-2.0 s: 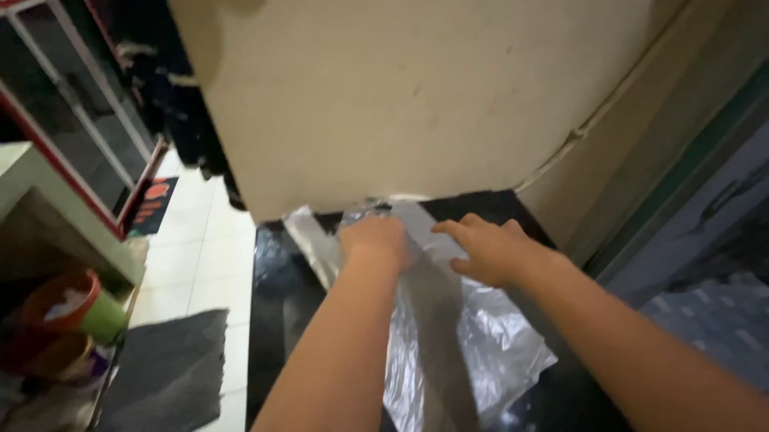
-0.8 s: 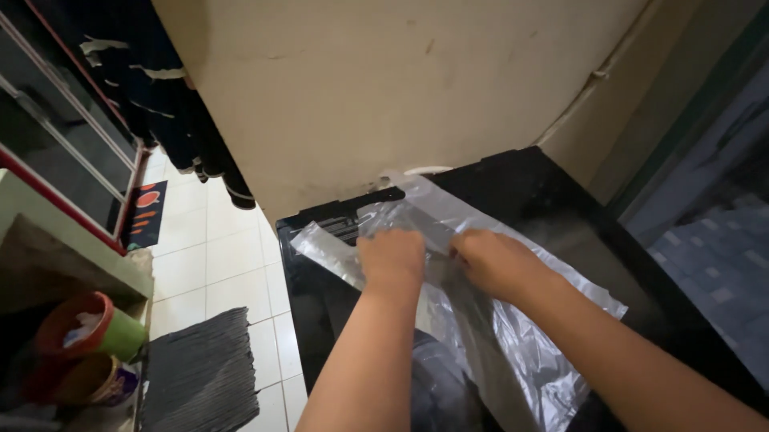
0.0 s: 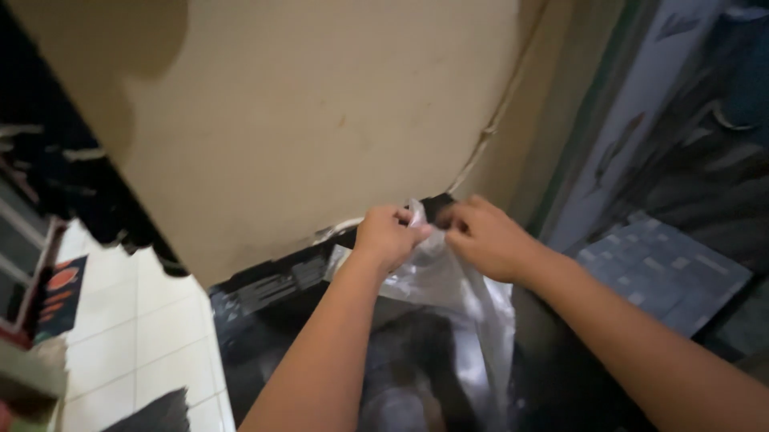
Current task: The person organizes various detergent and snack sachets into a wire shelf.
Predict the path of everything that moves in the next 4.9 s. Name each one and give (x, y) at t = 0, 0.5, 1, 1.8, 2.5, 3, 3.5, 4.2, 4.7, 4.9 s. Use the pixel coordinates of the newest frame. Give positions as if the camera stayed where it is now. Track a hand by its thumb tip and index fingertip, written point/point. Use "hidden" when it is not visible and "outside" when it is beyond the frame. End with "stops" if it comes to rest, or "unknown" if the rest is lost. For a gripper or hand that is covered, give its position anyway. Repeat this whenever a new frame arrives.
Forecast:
clear plastic bag: (457, 288) (535, 247) (595, 250) outside outside outside outside outside outside outside
left hand: (430, 232)/(413, 225) (544, 187)/(513, 169) (577, 192)/(558, 186) outside outside outside outside outside outside outside
right hand: (451, 236)/(445, 222) (543, 183)/(525, 197) (612, 180)/(615, 193) outside outside outside unknown

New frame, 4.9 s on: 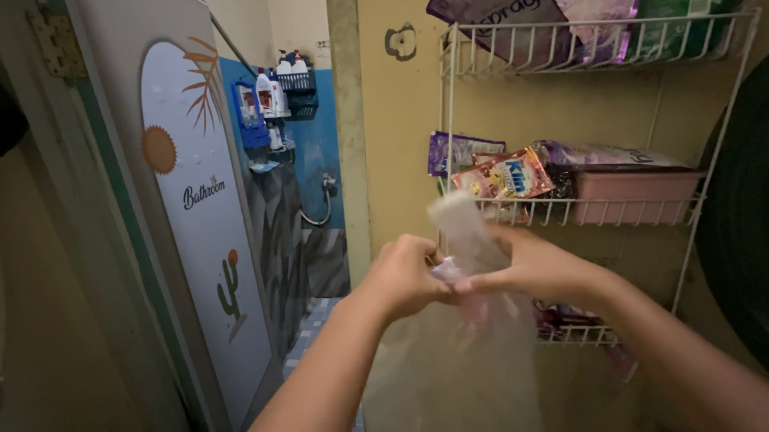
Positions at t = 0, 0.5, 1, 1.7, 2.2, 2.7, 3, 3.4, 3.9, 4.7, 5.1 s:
clear plastic bag: (457, 342) (484, 348) (496, 335) (471, 307) (464, 301) (451, 302) (453, 306) (466, 292) (459, 282) (453, 245) (446, 227)
left hand: (458, 297)/(438, 275) (446, 268)/(450, 259) (453, 241)/(448, 237) (455, 241)/(443, 235) (445, 231)/(442, 225) (476, 240)/(462, 232) (449, 256)/(439, 246) (424, 245)/(436, 241) (398, 241)/(398, 214) (459, 171)/(438, 141) (416, 171)/(413, 118)
right hand: (467, 284)/(457, 240) (459, 294)/(478, 283) (462, 261)/(479, 254) (469, 243)/(469, 243) (464, 240)/(465, 248) (479, 251)/(460, 245) (490, 257)/(486, 256) (489, 249)/(484, 249) (514, 267)/(518, 248) (495, 201)/(486, 163) (480, 204)/(453, 150)

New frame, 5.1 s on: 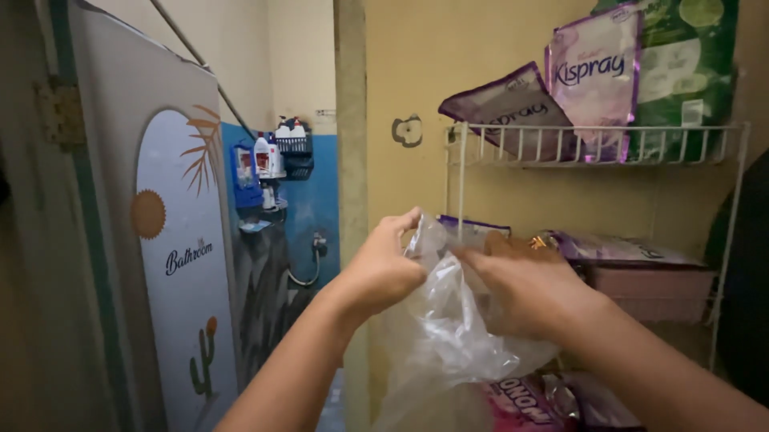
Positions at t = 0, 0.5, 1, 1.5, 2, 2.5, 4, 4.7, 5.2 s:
clear plastic bag: (451, 330) (444, 290) (439, 241) (455, 232) (457, 234) (459, 239) (412, 295) (411, 317) (392, 350)
purple Kispray pouch: (514, 116) (514, 116) (514, 116) (487, 89) (483, 97) (487, 94) (419, 242) (444, 329) (438, 367)
left hand: (420, 269)/(417, 212) (413, 191)/(413, 211) (394, 131)/(387, 142) (406, 126)/(406, 143) (414, 125)/(414, 145) (419, 124)/(424, 153) (369, 178)/(390, 181) (399, 191)/(384, 204) (384, 262)/(373, 250)
right hand: (487, 306)/(457, 244) (435, 248)/(410, 198) (460, 179)/(461, 170) (478, 118)/(514, 86) (483, 115)/(509, 99) (488, 122)/(496, 102) (426, 224)/(409, 206) (439, 281)/(419, 271) (412, 307)/(397, 291)

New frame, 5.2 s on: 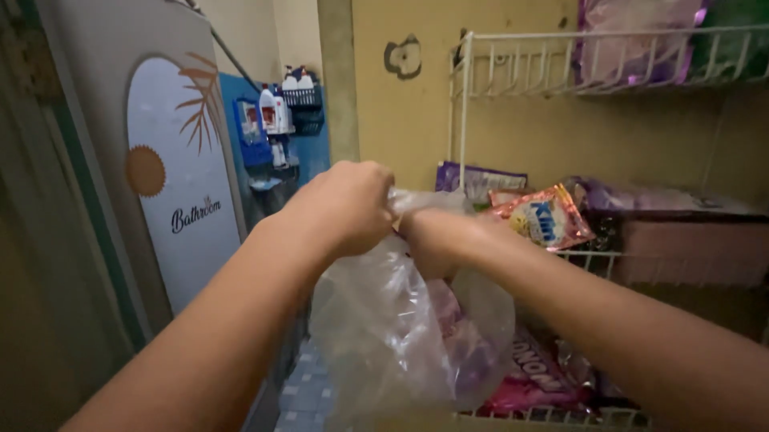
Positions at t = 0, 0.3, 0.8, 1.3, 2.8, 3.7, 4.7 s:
clear plastic bag: (402, 324) (394, 352) (383, 329) (366, 305) (380, 295) (385, 319) (399, 314)
purple Kispray pouch: (457, 336) (443, 376) (406, 365) (382, 354) (388, 382) (365, 393) (361, 392)
left hand: (391, 220)/(378, 206) (394, 206)/(387, 225) (351, 193)/(361, 200) (313, 190)/(317, 211) (339, 172)/(329, 200) (347, 134)/(371, 135) (383, 124)/(388, 135)
right hand: (427, 272)/(409, 253) (431, 286)/(415, 274) (427, 293)/(415, 280) (453, 295)/(429, 270) (427, 217)/(423, 228) (429, 222)/(428, 224) (420, 210)/(418, 195)

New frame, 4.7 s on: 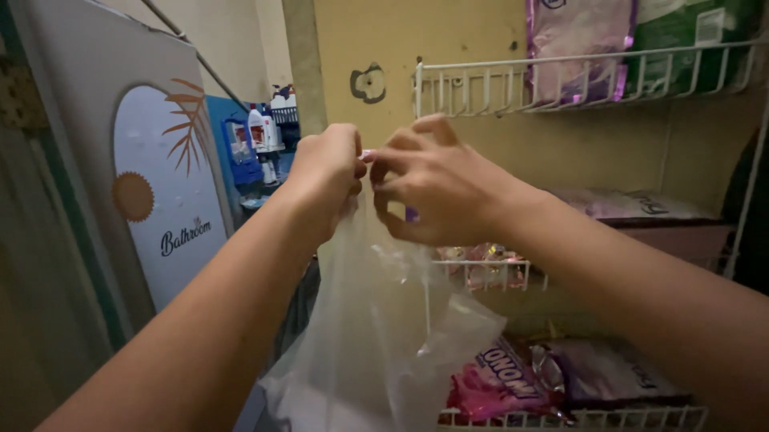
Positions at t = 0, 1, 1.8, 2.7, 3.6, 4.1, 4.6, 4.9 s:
clear plastic bag: (373, 330) (467, 270) (511, 304) (486, 328) (350, 408) outside outside outside
purple Kispray pouch: (336, 410) hidden hidden hidden outside outside outside outside
purple Kispray pouch: (631, 206) (631, 206) (579, 203) (592, 144) (470, 360) (365, 397) outside outside
left hand: (352, 144)/(358, 155) (452, 103)/(462, 110) (523, 146)/(528, 154) (487, 156)/(498, 165) (379, 206)/(369, 222) (328, 254)/(336, 267) (291, 257)/(299, 269) (291, 248)/(304, 260)
right hand: (388, 227)/(387, 212) (527, 38)/outside (591, 234)/(591, 205) (599, 156)/(596, 134) (412, 325)/(410, 294) (330, 355)/(354, 361) (298, 400)/(301, 398) outside/(296, 427)

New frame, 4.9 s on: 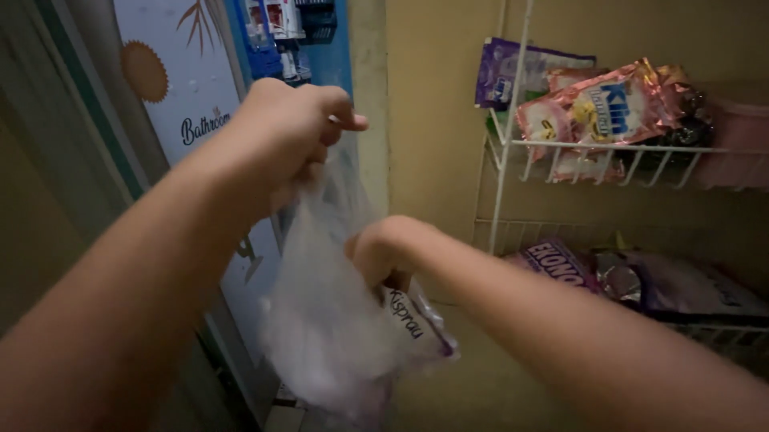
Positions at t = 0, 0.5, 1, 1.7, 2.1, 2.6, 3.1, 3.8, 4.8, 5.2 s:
clear plastic bag: (330, 312) (329, 321) (347, 320) (542, 351) (587, 391) (598, 424) (589, 417) (579, 407) (548, 431) outside
purple Kispray pouch: (312, 360) (300, 374) (283, 376) hidden hidden hidden hidden hidden hidden hidden
purple Kispray pouch: (396, 318) (401, 327) (401, 326) (631, 406) outside outside outside outside hidden hidden
purple Kispray pouch: (679, 288) (679, 288) (679, 288) (679, 288) (679, 288) (679, 288) (655, 274) (682, 257) (594, 413) (536, 431)
left hand: (345, 107)/(358, 126) (340, 118)/(350, 139) (357, 116)/(364, 134) (577, 156)/(561, 176) (628, 188)/(623, 195) (615, 213)/(609, 228) (603, 223)/(595, 238) (599, 214)/(594, 223) (622, 227)/(608, 250) (572, 220)/(574, 236)
right hand: (344, 306)/(346, 302) (352, 293)/(344, 282) (376, 250)/(357, 239) (584, 230)/(568, 212) (663, 262)/(628, 212) (636, 323)/(598, 259) (649, 293)/(655, 239) (751, 276)/(713, 225) (537, 334)/(515, 317) (557, 373)/(534, 352)

